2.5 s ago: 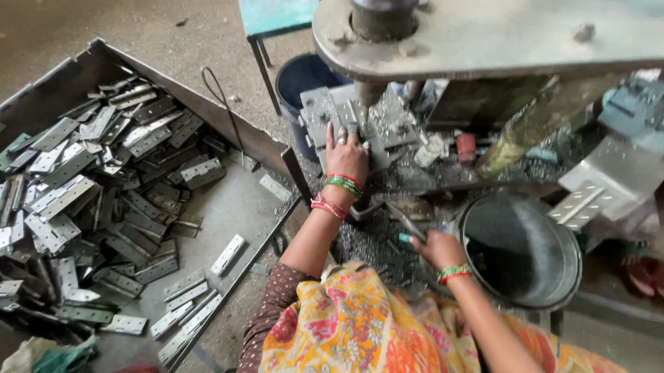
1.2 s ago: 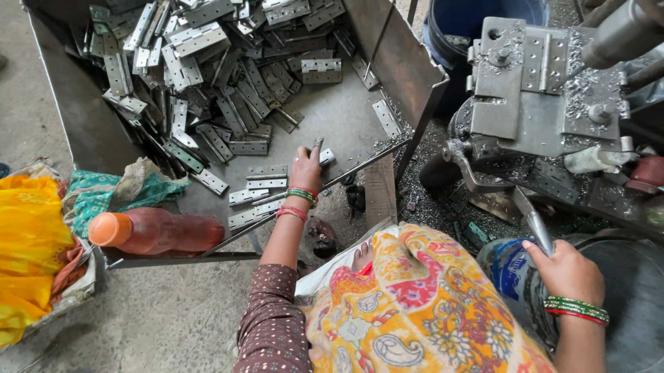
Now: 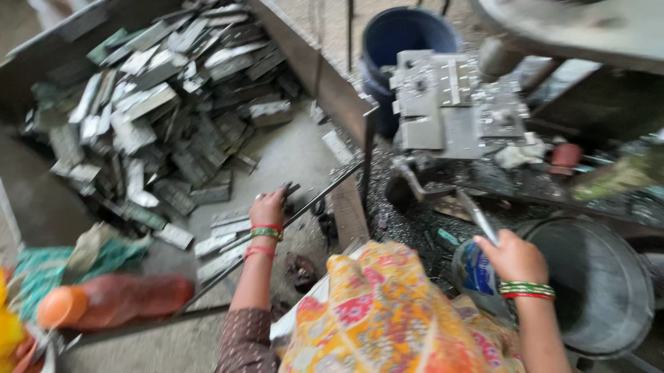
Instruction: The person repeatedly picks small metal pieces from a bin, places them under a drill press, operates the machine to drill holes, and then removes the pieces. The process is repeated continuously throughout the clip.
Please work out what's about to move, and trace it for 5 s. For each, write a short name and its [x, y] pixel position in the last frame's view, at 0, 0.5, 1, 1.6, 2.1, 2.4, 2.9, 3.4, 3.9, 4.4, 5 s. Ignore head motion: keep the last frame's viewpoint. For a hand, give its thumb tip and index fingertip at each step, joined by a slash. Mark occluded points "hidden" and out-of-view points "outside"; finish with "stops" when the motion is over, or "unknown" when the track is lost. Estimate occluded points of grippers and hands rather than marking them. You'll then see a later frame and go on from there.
metal lever handle: [478, 219] [472, 220] [471, 221] [473, 222] [470, 216] [462, 226] [464, 219] [460, 223] [461, 220] [470, 213] [471, 214]
steel hinge: [454, 82] [454, 82] [454, 82] [454, 82] [454, 82] [454, 82] [448, 62] hidden hidden hidden hidden
steel hinge: [286, 193] [430, 126] [434, 131] [437, 142] [451, 130] [451, 127] [450, 102] [449, 91] [443, 76] hidden hidden
steel hinge: hidden hidden hidden hidden hidden hidden hidden hidden hidden [452, 159] [421, 123]
left hand: [278, 198]/[286, 188] [407, 139]/[421, 119] [396, 150]/[406, 129] [413, 172]/[411, 142] [449, 154]/[437, 136] [443, 154]/[437, 143] [444, 135]/[435, 131] [437, 140]/[429, 140] [437, 121]/[430, 127] [453, 182]/[455, 170] [434, 149]/[416, 122]
right hand: [479, 239]/[501, 250] [471, 240]/[491, 248] [473, 241]/[490, 248] [472, 240]/[489, 246] [469, 238]/[484, 244] [465, 243]/[477, 246] [460, 243]/[476, 252] [457, 249]/[473, 257] [458, 243]/[473, 251] [469, 234]/[488, 240] [470, 235]/[487, 240]

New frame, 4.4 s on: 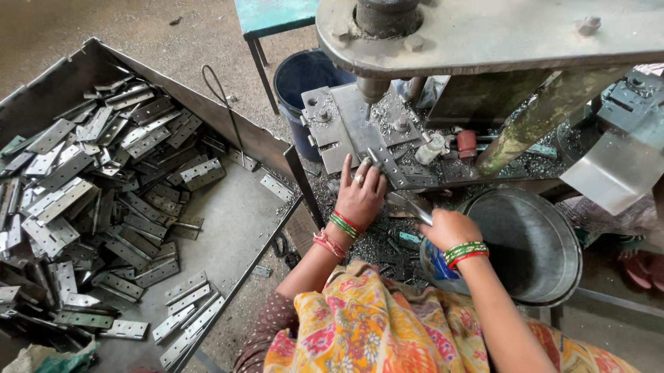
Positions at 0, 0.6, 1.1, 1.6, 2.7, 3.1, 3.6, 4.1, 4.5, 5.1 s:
metal lever handle: [413, 209] [413, 210] [414, 218] [408, 218] [410, 222] [416, 209] [431, 205] [435, 206] [437, 208] [433, 212]
steel hinge: [382, 166] [350, 139] [361, 134] [358, 136] [353, 111] [351, 106] [350, 111] stops
steel hinge: [173, 323] [173, 323] [173, 323] [173, 323] [173, 323] [173, 323] [173, 323] [176, 318] [175, 313] [189, 292]
left hand: [383, 188]/[382, 176] [363, 161]/[340, 142] [373, 153]/[360, 145] [372, 161]/[360, 153] [358, 143]/[356, 138] [363, 141]/[359, 145] [303, 211]/[298, 200] [199, 306]/[185, 311] [204, 298]/[186, 308] [209, 289]/[200, 275]
right hand: [416, 229]/[435, 230] [418, 229]/[435, 230] [415, 230]/[433, 232] [415, 235]/[429, 236] [412, 235]/[430, 238] [420, 228]/[436, 231] [437, 227]/[458, 232] [440, 229]/[465, 233] [440, 227]/[468, 232] [438, 233]/[464, 238]

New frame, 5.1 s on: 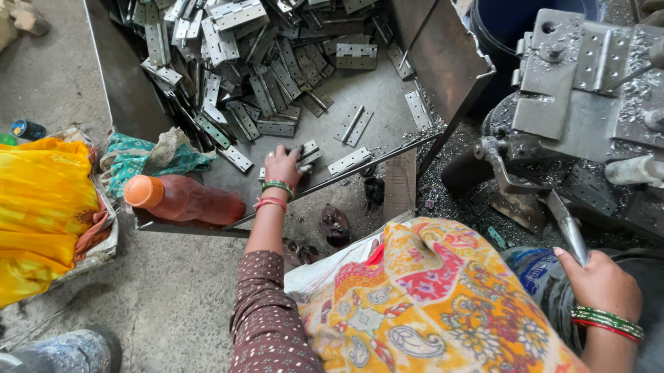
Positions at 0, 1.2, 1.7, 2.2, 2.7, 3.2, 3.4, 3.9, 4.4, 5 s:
metal lever handle: [568, 229] [557, 226] [540, 236] [536, 227] [544, 222] [549, 222] [528, 236] [529, 235] [559, 226] [553, 225]
steel hinge: [602, 58] [602, 58] [602, 58] [602, 58] [606, 49] [614, 35] hidden hidden hidden hidden
steel hinge: [296, 161] [608, 137] [629, 123] [623, 120] [630, 103] [637, 83] [642, 76] [645, 58] hidden hidden
steel hinge: hidden hidden hidden hidden hidden hidden hidden hidden [571, 152] [551, 106]
left hand: [299, 167]/[298, 150] [544, 180]/[538, 139] [564, 148]/[550, 123] [551, 153]/[547, 126] [556, 131]/[549, 117] [557, 119]/[544, 118] [568, 124]/[548, 114] [562, 110]/[556, 106] [554, 172]/[558, 157] [563, 145]/[558, 117]
right hand: [559, 252]/[583, 274] [550, 249]/[565, 257] [536, 249]/[550, 263] [532, 251]/[543, 258] [538, 249]/[549, 257] [539, 244]/[555, 259] [524, 251]/[538, 267] [527, 248]/[540, 262] [550, 247]/[568, 257] [550, 246]/[565, 255]

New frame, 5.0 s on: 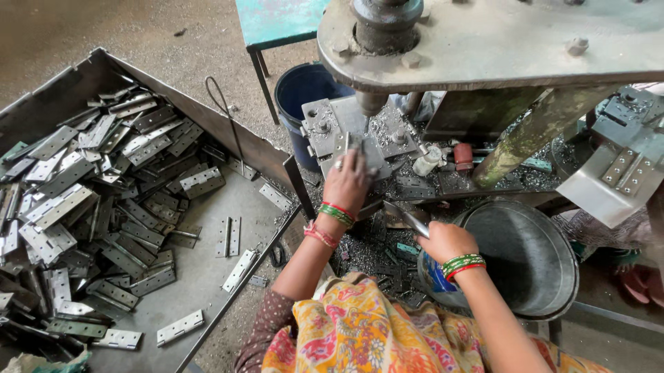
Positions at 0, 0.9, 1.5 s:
steel hinge: [351, 148] [359, 149] [356, 125]
left hand: [373, 168]/[360, 152] [373, 168]/[362, 166] [365, 152]/[358, 151]

